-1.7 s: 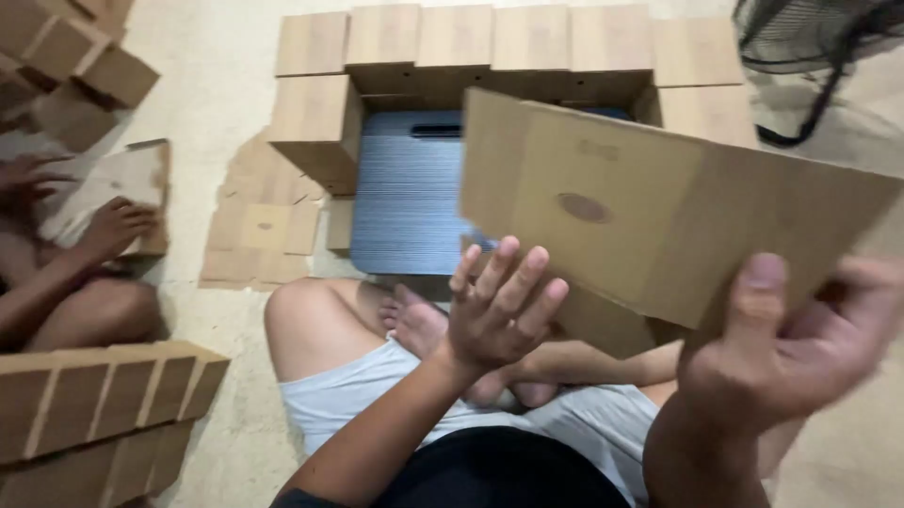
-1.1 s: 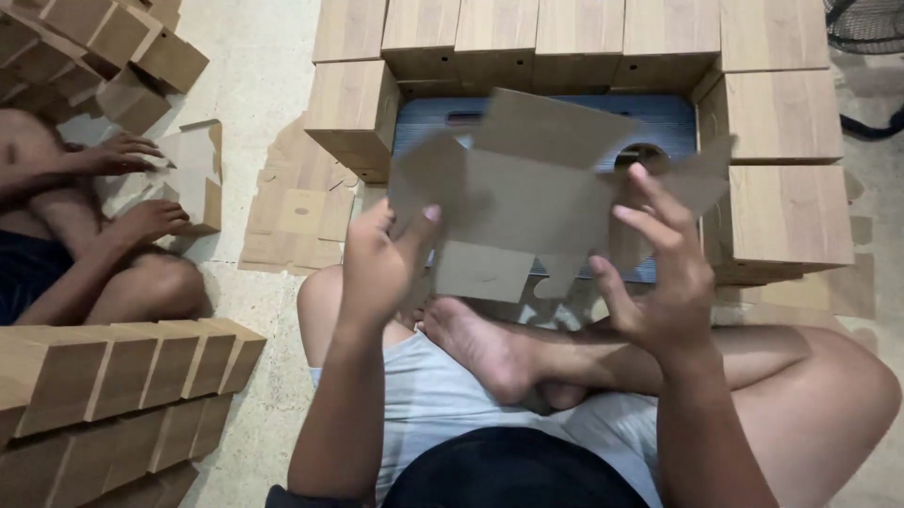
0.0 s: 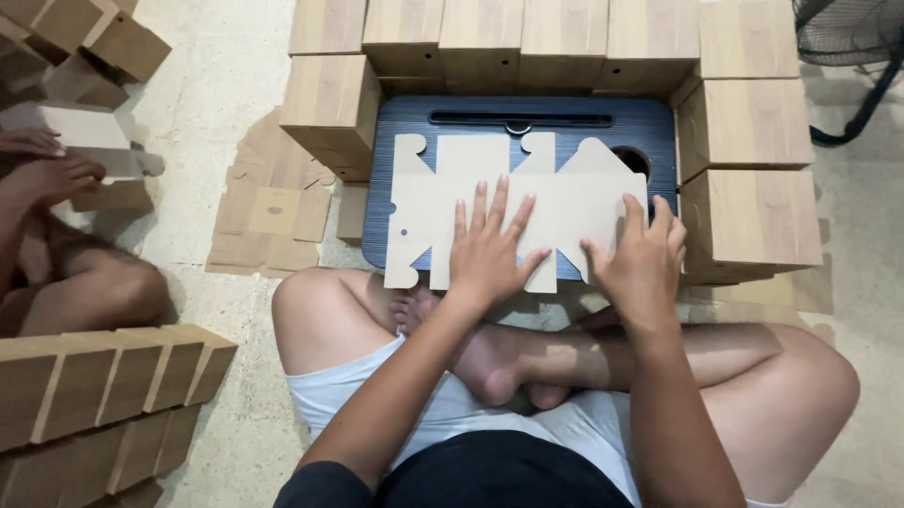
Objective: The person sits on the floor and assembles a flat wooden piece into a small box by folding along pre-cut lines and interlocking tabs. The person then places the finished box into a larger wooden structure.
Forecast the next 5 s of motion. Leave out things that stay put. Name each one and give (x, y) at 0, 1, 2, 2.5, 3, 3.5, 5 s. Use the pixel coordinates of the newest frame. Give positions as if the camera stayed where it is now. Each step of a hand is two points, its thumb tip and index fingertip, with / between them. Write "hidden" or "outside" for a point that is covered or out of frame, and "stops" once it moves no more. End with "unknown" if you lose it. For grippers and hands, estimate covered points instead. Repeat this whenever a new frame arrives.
left hand: (551, 250)/(531, 197) (569, 252)/(552, 202) (535, 232)/(528, 196) (539, 237)/(529, 199) (540, 241)/(529, 198) (539, 243)/(527, 199) (447, 197)/(446, 177)
right hand: (586, 245)/(629, 197) (653, 216)/(660, 196) (518, 295)/(558, 236) (534, 228)/(570, 185) (541, 246)/(575, 209) (549, 282)/(577, 258) (527, 282)/(529, 217)

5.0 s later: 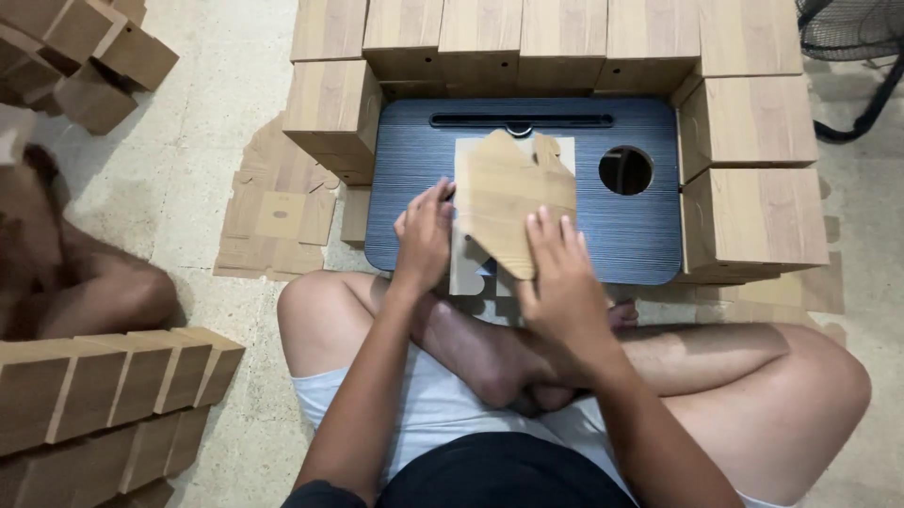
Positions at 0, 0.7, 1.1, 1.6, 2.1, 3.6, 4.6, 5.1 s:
flat die-cut wood-grain cardboard box blank: (516, 212) (514, 215) (513, 214) (512, 214) (511, 216) (536, 222) (553, 224) (555, 224)
left hand: (447, 199)/(447, 179) (539, 239)/(536, 203) (533, 240)/(534, 203) (539, 239)/(534, 204) (537, 242)/(521, 204) (494, 234)/(455, 204) (543, 290)/(515, 246) (550, 238)/(510, 194)
right hand: (528, 282)/(529, 218) (528, 303)/(552, 259) (529, 225)/(559, 188) (541, 221)/(566, 185) (554, 265)/(567, 246) (550, 253)/(550, 225) (530, 248)/(525, 215) (535, 248)/(526, 215)

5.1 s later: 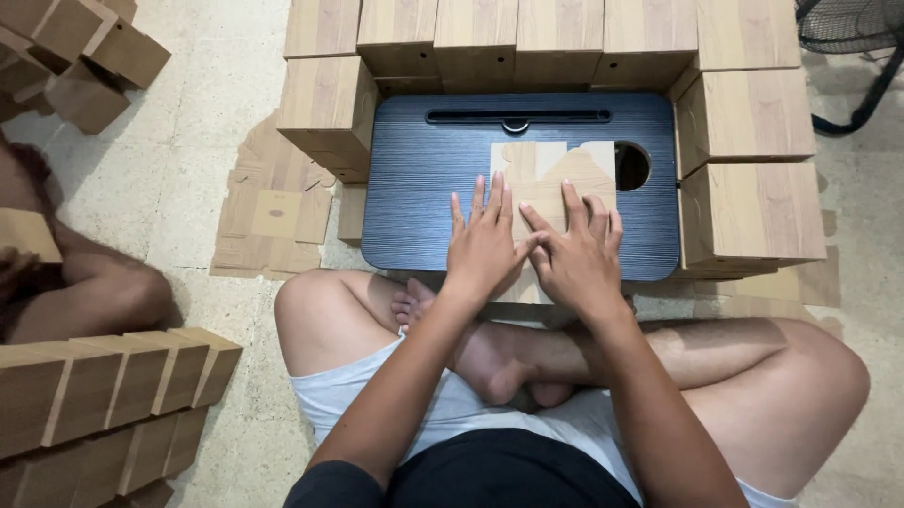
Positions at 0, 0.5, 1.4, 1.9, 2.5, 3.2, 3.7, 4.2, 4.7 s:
left hand: (547, 234)/(506, 191) (558, 316)/(500, 256) (553, 323)/(497, 256) (545, 247)/(501, 200) (553, 268)/(500, 220) (552, 300)/(503, 245) (549, 257)/(498, 206) (548, 253)/(510, 220) (496, 239)/(486, 208)
right hand: (532, 244)/(523, 212) (529, 243)/(522, 211) (529, 242)/(522, 210) (534, 245)/(523, 212) (530, 243)/(522, 214) (530, 244)/(522, 213) (544, 254)/(550, 195) (540, 271)/(538, 204) (533, 275)/(543, 209)

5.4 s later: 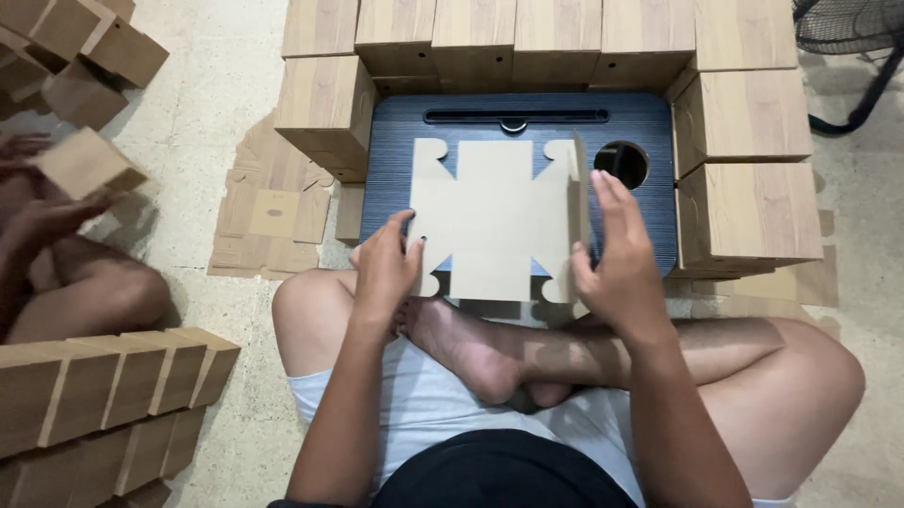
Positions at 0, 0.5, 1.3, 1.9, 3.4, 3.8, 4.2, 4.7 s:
left hand: (418, 242)/(409, 212) (468, 255)/(467, 218) (590, 242)/(583, 213) (595, 230)/(618, 195) (550, 262)/(552, 215) (562, 274)/(553, 215) (560, 250)/(553, 216) (555, 247)/(548, 217)
right hand: (587, 251)/(593, 171) (604, 250)/(655, 212) (600, 250)/(623, 215) (609, 252)/(629, 215) (603, 285)/(598, 226) (608, 283)/(596, 230) (590, 252)/(605, 221) (585, 249)/(606, 211)

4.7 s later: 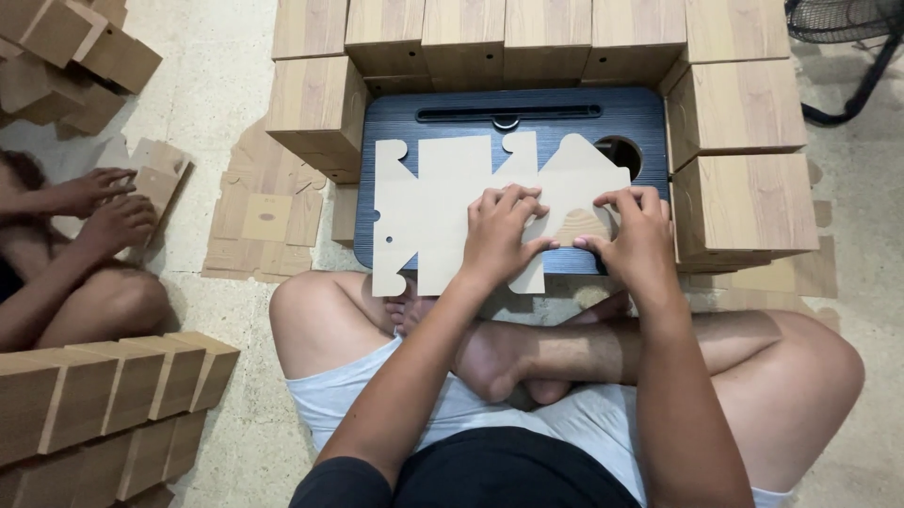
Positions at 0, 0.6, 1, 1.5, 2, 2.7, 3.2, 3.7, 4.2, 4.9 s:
left hand: (551, 243)/(543, 214) (548, 244)/(543, 211) (562, 242)/(539, 215) (552, 240)/(540, 217) (543, 246)/(537, 216) (492, 250)/(497, 219) (508, 250)/(503, 223) (518, 243)/(502, 221) (518, 244)/(506, 218) (486, 230)/(493, 210)
right hand: (581, 245)/(601, 206) (603, 243)/(600, 207) (578, 242)/(597, 191) (593, 245)/(598, 198) (608, 237)/(600, 201) (562, 306)/(549, 240) (548, 252)/(567, 198) (539, 247)/(577, 186) (529, 248)/(575, 182) (541, 256)/(544, 254)

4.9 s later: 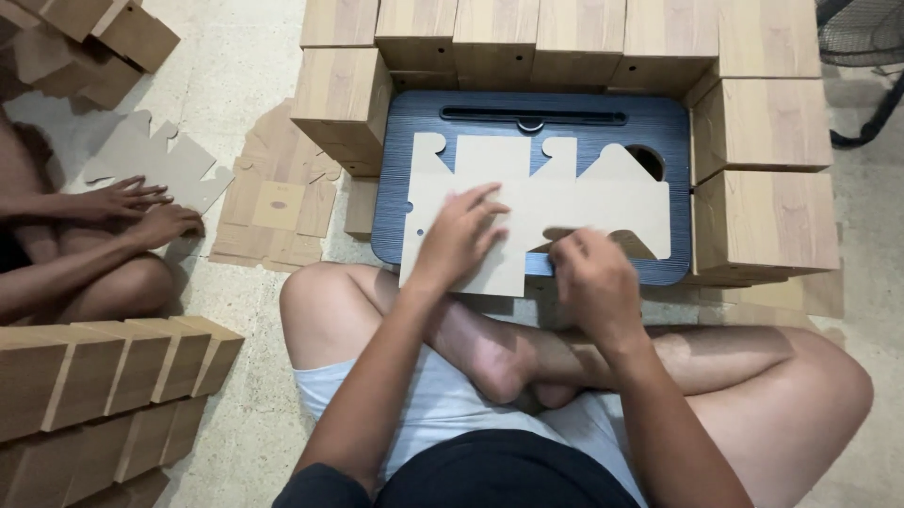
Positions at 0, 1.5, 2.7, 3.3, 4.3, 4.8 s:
left hand: (504, 231)/(511, 211) (466, 244)/(444, 193) (477, 244)/(453, 193) (445, 242)/(442, 196) (383, 233)/(407, 213) (409, 224)/(392, 185)
right hand: (558, 259)/(560, 258) (497, 252)/(524, 194) (486, 249)/(522, 185) (513, 249)/(532, 191) (435, 263)/(453, 243) (427, 239)/(455, 227)

